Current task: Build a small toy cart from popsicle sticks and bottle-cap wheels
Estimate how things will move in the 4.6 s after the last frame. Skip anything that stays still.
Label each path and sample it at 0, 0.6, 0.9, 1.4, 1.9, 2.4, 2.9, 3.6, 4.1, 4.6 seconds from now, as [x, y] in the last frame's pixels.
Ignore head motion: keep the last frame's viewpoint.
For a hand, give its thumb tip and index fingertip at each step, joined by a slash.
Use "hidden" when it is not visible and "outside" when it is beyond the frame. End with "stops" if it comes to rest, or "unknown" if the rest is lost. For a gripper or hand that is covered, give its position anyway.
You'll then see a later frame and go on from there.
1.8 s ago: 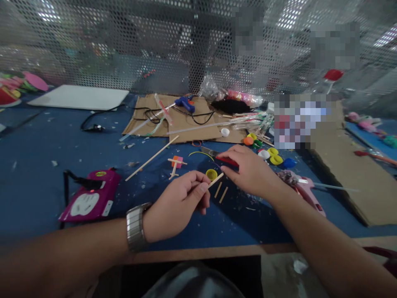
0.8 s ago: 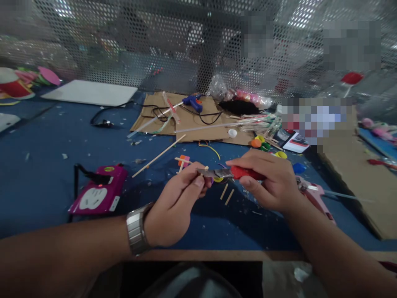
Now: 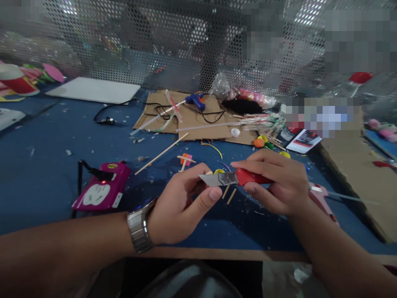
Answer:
red utility knife: [237, 177] [237, 177] [236, 177] [236, 179] [234, 175] [233, 177] [233, 179] [233, 181] [232, 183] [228, 188]
wooden axle stick: [208, 175] [208, 175] [208, 174] [206, 174] [206, 169] [205, 171] [204, 173] [204, 175] [205, 177] [206, 183]
left hand: [224, 183]/[209, 198] [222, 182]/[211, 198] [220, 181]/[211, 196] [219, 183]/[201, 199] [214, 178]/[215, 180] [216, 184]/[204, 193] [219, 192]/[202, 195] [223, 194]/[204, 199] [223, 193]/[204, 199] [226, 201]/[204, 205]
right hand: [241, 184]/[232, 167] [241, 185]/[231, 166] [239, 185]/[231, 165] [239, 187]/[230, 167] [235, 183]/[230, 165] [235, 186]/[229, 166] [235, 189]/[227, 169] [237, 190]/[227, 170] [238, 192]/[226, 173] [235, 199]/[221, 177]

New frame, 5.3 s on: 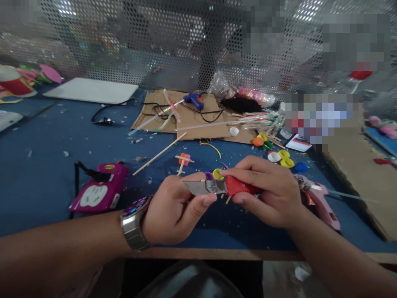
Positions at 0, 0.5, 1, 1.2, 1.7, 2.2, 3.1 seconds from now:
red utility knife: [225, 185] [227, 181] [262, 167] [264, 204] [245, 230] [237, 224] [238, 225]
left hand: [219, 195]/[195, 211] [216, 191]/[195, 205] [212, 202]/[223, 199] [212, 203]/[218, 202] [212, 204]/[215, 204] [211, 202]/[214, 204] [212, 201]/[211, 209]
right hand: [231, 198]/[218, 175] [231, 192]/[221, 173] [269, 180]/[261, 151] [273, 219]/[259, 186] [258, 263]/[243, 218] [249, 260]/[234, 216] [247, 253]/[230, 212]

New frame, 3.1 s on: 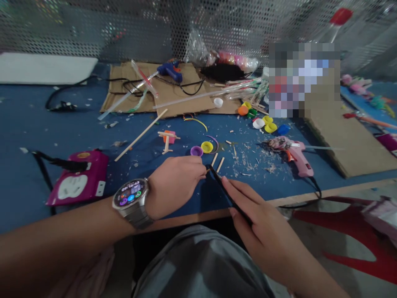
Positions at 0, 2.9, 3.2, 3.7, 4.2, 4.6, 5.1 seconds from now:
red utility knife: [226, 189] hidden [353, 178] [258, 132] [224, 125] [223, 134] [244, 142]
wooden axle stick: [206, 170] [212, 194] [212, 194] [212, 194] [212, 194] [212, 194] [212, 197]
purple bottle cap: [197, 151] [197, 151] [197, 151] [200, 150] [204, 148] [209, 147] [211, 129]
left hand: [201, 174]/[201, 181] [395, 293]/[394, 297] [277, 206]/[273, 205] [204, 150]/[202, 149] [203, 158]/[209, 150] [212, 155]/[218, 145] [217, 140]/[210, 119]

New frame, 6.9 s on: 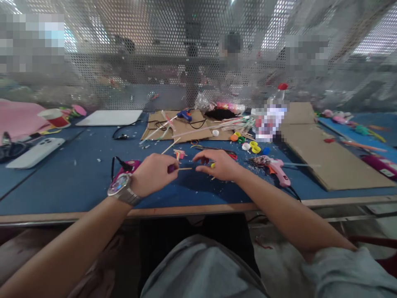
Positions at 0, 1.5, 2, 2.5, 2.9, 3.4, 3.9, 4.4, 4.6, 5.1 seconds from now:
wooden axle stick: [184, 169] [189, 174] [190, 174] [175, 166] [176, 159] [183, 166] [192, 174] [205, 185] [203, 187] [208, 185]
purple bottle cap: [171, 169] hidden hidden hidden hidden hidden hidden hidden [183, 188] [193, 187]
yellow bottle cap: [213, 166] [213, 166] [213, 166] [213, 166] [213, 166] [215, 164] [219, 163] [222, 160] [226, 162] [219, 182]
stick cart frame with orange and pink block: [179, 155] [179, 155] [179, 155] [179, 155] [179, 155] [189, 160] [200, 169] stops
left hand: [176, 170]/[178, 172] [182, 175]/[181, 176] [184, 175]/[182, 176] [169, 168]/[167, 169] [173, 161]/[171, 162] [180, 162]/[181, 165] [188, 168]/[195, 173] [187, 183]/[189, 186] [189, 188]/[190, 191] [195, 187]/[198, 190]
right hand: [196, 169]/[195, 163] [210, 162]/[207, 164] [215, 173]/[212, 171] [217, 170]/[216, 169] [217, 170]/[217, 169] [206, 171]/[203, 166] [213, 168]/[207, 164] [214, 166]/[215, 164] [212, 169]/[207, 164] [215, 191]/[211, 181]

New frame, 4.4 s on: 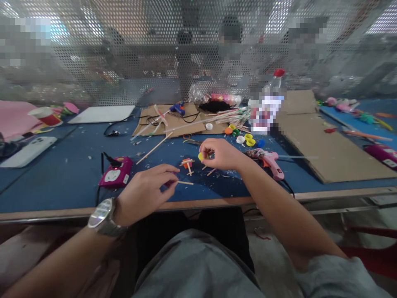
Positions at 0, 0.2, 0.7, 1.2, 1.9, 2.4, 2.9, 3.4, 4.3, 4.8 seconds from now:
wooden axle stick: [184, 183] [186, 183] [193, 181] [192, 180] [191, 176] stops
purple bottle cap: hidden [170, 185] [182, 183] [182, 179] [182, 174] stops
yellow bottle cap: [202, 156] [203, 158] [201, 179] [199, 177] [198, 172] stops
left hand: [174, 180]/[178, 182] [178, 184]/[180, 187] [185, 183]/[188, 186] [188, 182]/[189, 176] [189, 180]/[182, 174] [190, 179]/[182, 176] [190, 182]/[185, 174] [189, 182]/[186, 170] [189, 181]/[186, 156] [189, 180]/[188, 156]
right hand: [204, 161]/[205, 160] [201, 164]/[196, 160] [204, 186]/[202, 177] [201, 184]/[206, 173] [200, 178]/[208, 170] [200, 178]/[207, 170] [201, 179]/[201, 173] [201, 178]/[192, 168] [201, 178]/[184, 155] [200, 178]/[184, 153]

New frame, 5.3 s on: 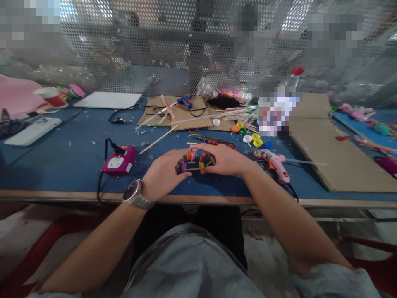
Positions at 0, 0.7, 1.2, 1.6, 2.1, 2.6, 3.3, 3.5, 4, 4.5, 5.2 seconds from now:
red utility knife: [214, 142] hidden hidden hidden [215, 142] [224, 123] [210, 132] [212, 129] [201, 144] [201, 143] [203, 140]
wooden axle stick: [192, 170] [192, 160] [191, 160] [187, 160] stops
purple bottle cap: [183, 167] [182, 157] [178, 159] [169, 161] [170, 162] [186, 139] [173, 124] [172, 125] [177, 129] [180, 131] [174, 126]
yellow bottle cap: [202, 166] [202, 156] [202, 154] [205, 157] [200, 161] stops
left hand: [189, 174]/[192, 151] [188, 162]/[190, 145] [183, 162]/[186, 144] [180, 166]/[173, 159] [177, 167]/[175, 159] [191, 146]/[192, 138] [181, 130]/[177, 119] [180, 128]/[178, 119] [184, 136]/[181, 125] [187, 138]/[185, 126] [181, 131]/[182, 124]
right hand: [202, 173]/[189, 147] [200, 159]/[194, 142] [199, 158]/[193, 143] [204, 164]/[204, 156] [215, 144]/[217, 138] [224, 133]/[226, 124] [211, 137]/[209, 130] [210, 135]/[206, 130] [199, 151]/[192, 141] [200, 149]/[193, 142] [202, 145]/[197, 137]

